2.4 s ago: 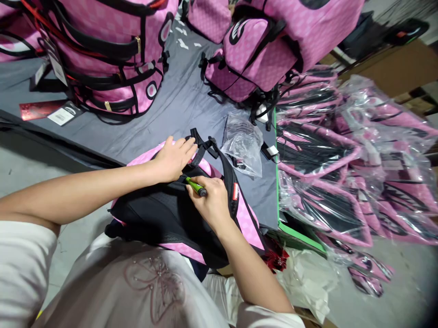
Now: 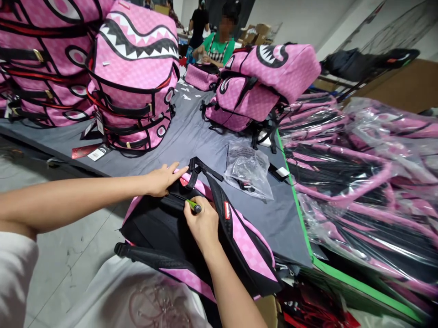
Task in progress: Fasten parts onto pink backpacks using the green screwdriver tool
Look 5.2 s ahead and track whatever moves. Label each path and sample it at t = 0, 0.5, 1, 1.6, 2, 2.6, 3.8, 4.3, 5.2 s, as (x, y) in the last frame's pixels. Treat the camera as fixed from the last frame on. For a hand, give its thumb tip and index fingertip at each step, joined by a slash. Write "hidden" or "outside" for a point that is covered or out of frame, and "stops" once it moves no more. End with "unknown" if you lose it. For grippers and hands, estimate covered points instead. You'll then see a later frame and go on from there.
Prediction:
pink shark backpack with black back panel: (195, 239) (197, 230) (191, 225) (189, 226) (189, 226) (188, 224) (184, 221) (188, 222) (187, 231)
green screwdriver tool: (194, 206) (193, 204) (179, 201) (177, 201) (180, 201) (176, 200) (258, 187) (253, 190) (235, 201)
left hand: (165, 190)/(187, 167) (166, 188)/(174, 161) (166, 189)/(175, 161) (165, 188)/(174, 161) (165, 188)/(173, 162) (165, 188)/(174, 162) (166, 183)/(172, 161) (166, 183)/(171, 161) (191, 191)/(184, 195)
right hand: (189, 201)/(189, 205) (183, 201)/(185, 199) (172, 199)/(169, 194) (172, 200)/(167, 194) (172, 200)/(168, 194) (172, 200)/(167, 194) (256, 189)/(253, 185) (246, 186)/(247, 186) (216, 191)/(206, 181)

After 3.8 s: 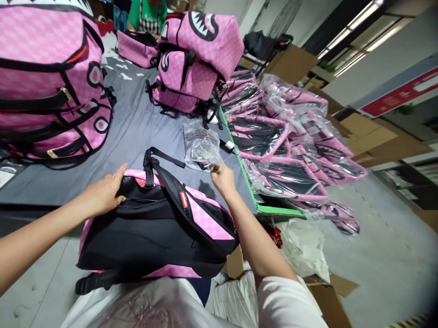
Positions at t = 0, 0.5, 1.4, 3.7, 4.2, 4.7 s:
pink shark backpack with black back panel: (156, 228) (161, 226) (159, 248) (162, 235) hidden (144, 181)
green screwdriver tool: (215, 169) (212, 175) (199, 200) (200, 240) (265, 252) (198, 225)
left hand: (124, 194)/(125, 165) (124, 193)/(124, 165) (152, 202)/(146, 207) (118, 231)/(116, 206) unknown
right hand: (214, 172)/(211, 168) (206, 168)/(207, 167) (179, 194)/(166, 186) (194, 248)/(191, 247) (226, 246)/(215, 221) (186, 199)/(187, 206)

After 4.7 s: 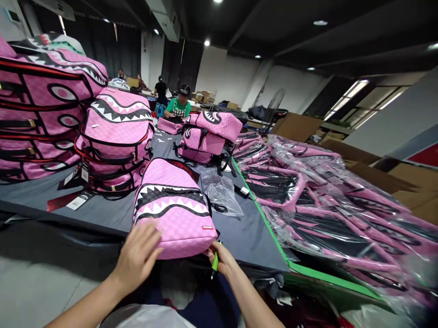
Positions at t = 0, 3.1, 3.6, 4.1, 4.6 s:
pink shark backpack with black back panel: (172, 208) (161, 148) stops
green screwdriver tool: (215, 263) hidden hidden (202, 201) (242, 191)
clear plastic bag of tags: (221, 194) (221, 194) (218, 193) (204, 203) (205, 209)
right hand: (203, 234)/(204, 241) (178, 152)/(179, 148) (216, 188)/(222, 185) (201, 201)/(205, 196) (239, 189)/(244, 181)

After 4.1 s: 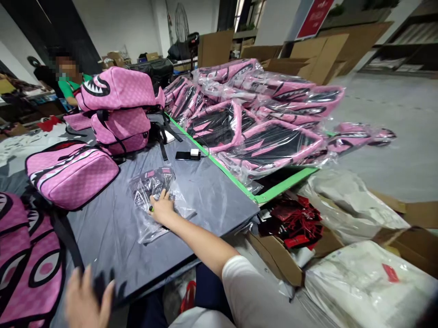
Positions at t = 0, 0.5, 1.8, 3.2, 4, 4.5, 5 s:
green screwdriver tool: (151, 209) (190, 159) (169, 147) (179, 148) hidden hidden (203, 152)
white power bank: (168, 137) (168, 137) (166, 140) (185, 162) (186, 166) (185, 167) (191, 172)
black smartphone: (186, 156) (183, 156) (194, 190) stops
left hand: (111, 276)/(94, 260) (144, 216)/(134, 210) (146, 222)/(135, 207) (145, 216)/(135, 210) stops
right hand: (148, 212)/(152, 198) (186, 160)/(187, 148) (168, 148)/(170, 142) (179, 150)/(181, 148) (181, 147)/(182, 147) (181, 145)/(182, 146) (202, 154)/(207, 153)

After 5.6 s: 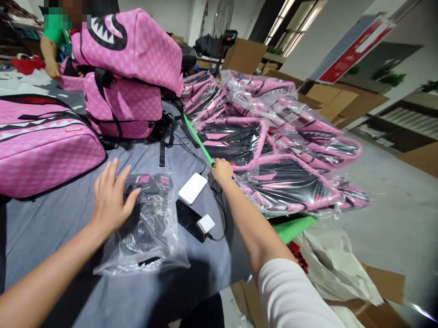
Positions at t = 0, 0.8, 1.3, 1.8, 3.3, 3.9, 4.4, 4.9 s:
green screwdriver tool: (214, 165) (208, 144) (219, 147) (273, 200) hidden (269, 290) (292, 315) (278, 293)
white power bank: (193, 188) (193, 188) (193, 188) (197, 185) (205, 178) stops
black smartphone: (191, 220) (191, 220) (191, 220) (191, 210) (183, 199) (189, 184) (181, 179) (181, 179)
small white charger plug: (206, 223) (206, 223) (205, 212) (205, 201) (210, 190) stops
black charging cable: (219, 202) (221, 180) (210, 164) (233, 202) hidden (228, 225) (236, 234) (234, 236)
left hand: (137, 187)/(131, 165) (152, 121)/(154, 119) (213, 257)/(221, 218) (208, 209)/(207, 187) (187, 210)/(193, 191) (198, 179)/(196, 174) (258, 311)/(267, 288) (234, 321)/(249, 293)
right hand: (214, 166)/(215, 163) (207, 145)/(208, 145) (216, 147)/(215, 147) (263, 189)/(259, 186) unknown

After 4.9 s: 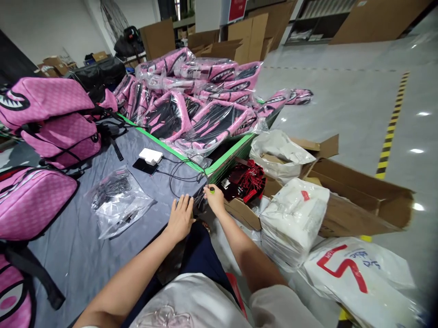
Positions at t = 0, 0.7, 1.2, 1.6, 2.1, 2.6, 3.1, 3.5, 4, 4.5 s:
green screwdriver tool: (211, 190) (195, 178) (185, 171) (184, 179) (190, 195) (190, 195) (190, 196) (190, 196) (188, 189) (150, 158)
small white charger plug: (150, 160) (150, 160) (150, 160) (150, 160) (150, 160) (139, 166) (142, 152) stops
black charging cable: (186, 179) (172, 172) (174, 173) (174, 173) (178, 173) stops
left hand: (191, 217)/(193, 199) (160, 232)/(161, 218) (150, 236)/(147, 222) (135, 229)/(129, 217) (146, 180)/(137, 174) (150, 172)/(143, 164) (155, 155)/(147, 152) (155, 165)/(142, 155) (156, 169)/(140, 167) (148, 173)/(139, 169)
right hand: (204, 186)/(204, 188) (184, 174)/(182, 164) (182, 172)/(184, 165) (183, 179)/(182, 169) (190, 191)/(187, 184) (190, 191)/(188, 184) (190, 191)/(187, 183) (191, 191)/(187, 186) (183, 181)/(180, 176) (149, 159)/(152, 151)

